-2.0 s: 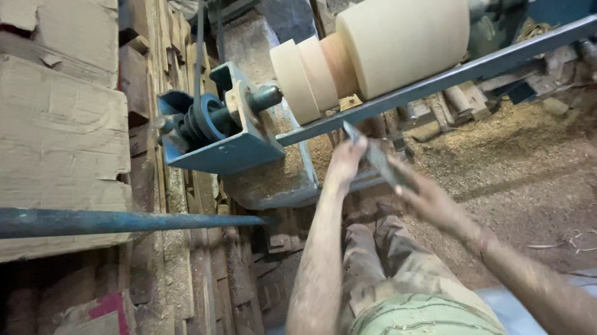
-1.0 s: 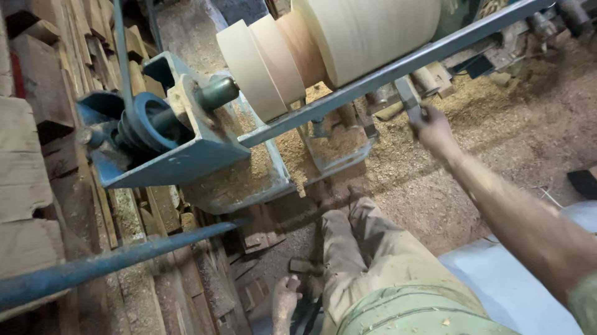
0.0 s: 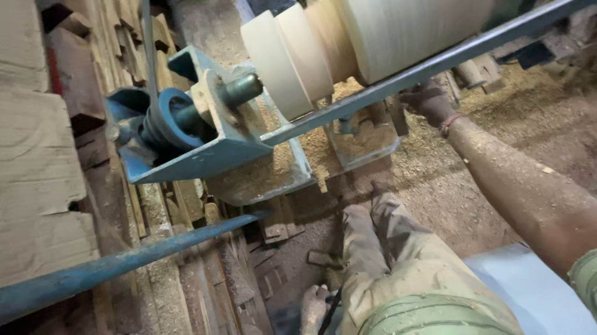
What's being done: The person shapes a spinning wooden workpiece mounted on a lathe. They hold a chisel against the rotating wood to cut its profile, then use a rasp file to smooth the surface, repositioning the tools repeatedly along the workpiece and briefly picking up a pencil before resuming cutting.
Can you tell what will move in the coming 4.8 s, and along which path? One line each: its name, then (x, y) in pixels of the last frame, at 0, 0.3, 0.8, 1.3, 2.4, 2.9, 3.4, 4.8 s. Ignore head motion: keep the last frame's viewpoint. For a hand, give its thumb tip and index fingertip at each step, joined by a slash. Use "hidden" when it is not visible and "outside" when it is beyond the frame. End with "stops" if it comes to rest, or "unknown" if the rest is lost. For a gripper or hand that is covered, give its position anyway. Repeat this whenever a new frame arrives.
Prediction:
red pencil: hidden hidden hidden hidden hidden (528, 136) (423, 194) (408, 171)
small white card: hidden hidden hidden hidden hidden (525, 147) (426, 200) (407, 199)
left hand: (327, 277)/(327, 290) (337, 282)/(332, 279) (341, 262)/(335, 259) (348, 266)/(342, 264) (347, 269)/(341, 266) (355, 240)/(355, 238) (420, 197)/(424, 195) (405, 220)/(395, 206)
right hand: (394, 91)/(397, 88) (449, 151)/(448, 135) (513, 84)/(514, 75) (503, 8)/(501, 14) (526, 9)/outside (536, 153)/(536, 145) (445, 207)/(442, 199) (419, 177)/(418, 186)

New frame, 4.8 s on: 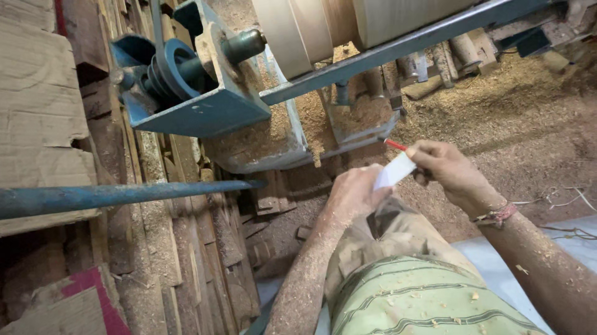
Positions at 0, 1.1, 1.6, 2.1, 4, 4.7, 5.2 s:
red pencil: (399, 147) (451, 203) (455, 213) (453, 208) hidden hidden hidden
small white card: (395, 172) (379, 44) (384, 40) (383, 42) hidden hidden hidden
left hand: (390, 190)/(383, 178) (390, 44)/(397, 60) (396, 40)/(408, 60) (395, 42)/(406, 59) (355, 221)/(352, 213) (381, 101)/(364, 92) (385, 114)/(383, 119)
right hand: (409, 153)/(407, 162) (469, 226)/(458, 216) (470, 232)/(460, 230) (468, 229)/(462, 230) (584, 18)/(596, 1) (417, 117)/(419, 111) (400, 40)/(392, 45)

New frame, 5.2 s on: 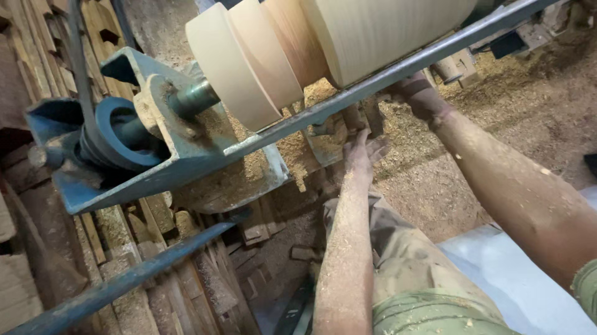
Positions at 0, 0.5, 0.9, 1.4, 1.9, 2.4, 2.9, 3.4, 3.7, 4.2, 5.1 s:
wide flat chisel with wooden handle: hidden (426, 175) (376, 171) (354, 142) (353, 140) (348, 141) (351, 140) (351, 140) (351, 137) (353, 140) (342, 142)
left hand: (365, 129)/(363, 132) (378, 173)/(380, 171) (364, 151)/(377, 155) (339, 107)/(353, 116) (338, 100)/(354, 111) (334, 103)/(349, 113) (335, 101)/(350, 110) (335, 98)/(351, 109) (333, 97)/(351, 106) (336, 92)/(350, 103) (330, 101)/(344, 112)
right hand: (373, 59)/(365, 63) (435, 222)/(437, 207) (393, 227)/(403, 182) (362, 200)/(373, 147) (360, 201)/(375, 146) (349, 207)/(367, 148) (355, 201)/(370, 148) (364, 196)/(371, 137) (366, 195)/(369, 139) (358, 196)/(367, 137) (342, 200)/(357, 141)

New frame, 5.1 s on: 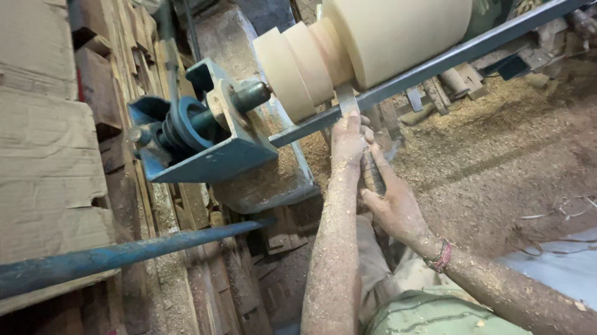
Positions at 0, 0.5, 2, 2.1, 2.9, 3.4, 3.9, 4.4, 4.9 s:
right hand: (363, 192)/(377, 140) (384, 188)/(388, 136) (377, 196)/(384, 148) (382, 188)/(389, 137) (379, 191)/(383, 142) (363, 197)/(373, 146) (375, 190)/(384, 136) (385, 185)/(388, 134) (377, 189)/(383, 138)

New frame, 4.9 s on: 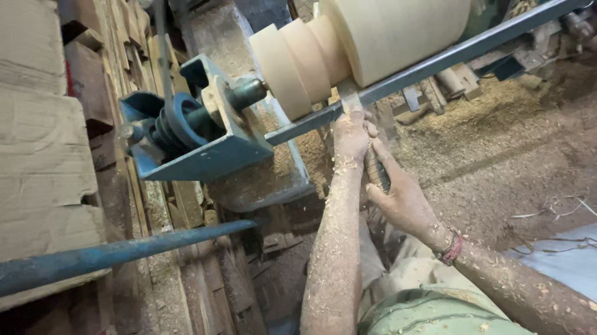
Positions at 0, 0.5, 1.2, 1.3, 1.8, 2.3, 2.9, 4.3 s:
wide flat chisel with wooden handle: (366, 140) (357, 144) (371, 141) (371, 141) (371, 141) (361, 144) (381, 162) (360, 151)
left hand: (357, 106)/(369, 118) (350, 110)/(362, 122) (358, 108)/(368, 115) (355, 107)/(368, 116) (358, 107)/(371, 118) (353, 114)/(365, 124) (360, 129)/(372, 130) (354, 123)/(363, 132)
right hand: (373, 189)/(379, 138) (360, 196)/(371, 145) (376, 182)/(381, 127) (380, 188)/(385, 140) (380, 188)/(384, 135) (364, 191)/(371, 142) (417, 187)/(384, 180) (361, 191)/(374, 150)

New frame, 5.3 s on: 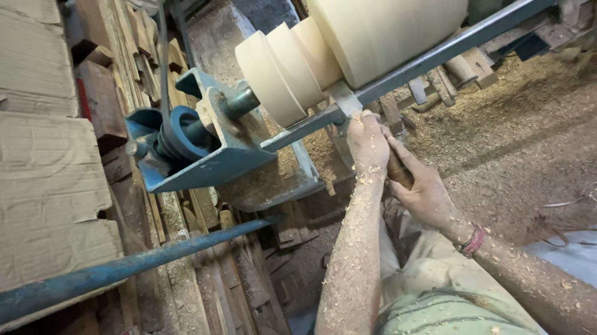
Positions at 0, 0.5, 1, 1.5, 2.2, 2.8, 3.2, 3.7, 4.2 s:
wide flat chisel with wooden handle: (377, 140) (387, 146) (367, 151) (355, 142) (363, 145) (372, 141) (358, 144) (364, 142) (373, 140)
left hand: (366, 113)/(378, 120) (375, 118)/(387, 121) (360, 126)/(367, 132) (348, 117)/(358, 125) (363, 122)/(372, 127) (369, 115)/(376, 121) (362, 121)/(370, 126) (363, 118)/(373, 124) (371, 116)/(378, 122)
right hand: (392, 185)/(392, 136) (416, 189)/(393, 156) (370, 203)/(383, 158) (354, 195)/(369, 142) (367, 193)/(376, 140) (378, 190)/(384, 134) (357, 193)/(365, 140) (372, 195)/(381, 142) (382, 186)/(380, 131)

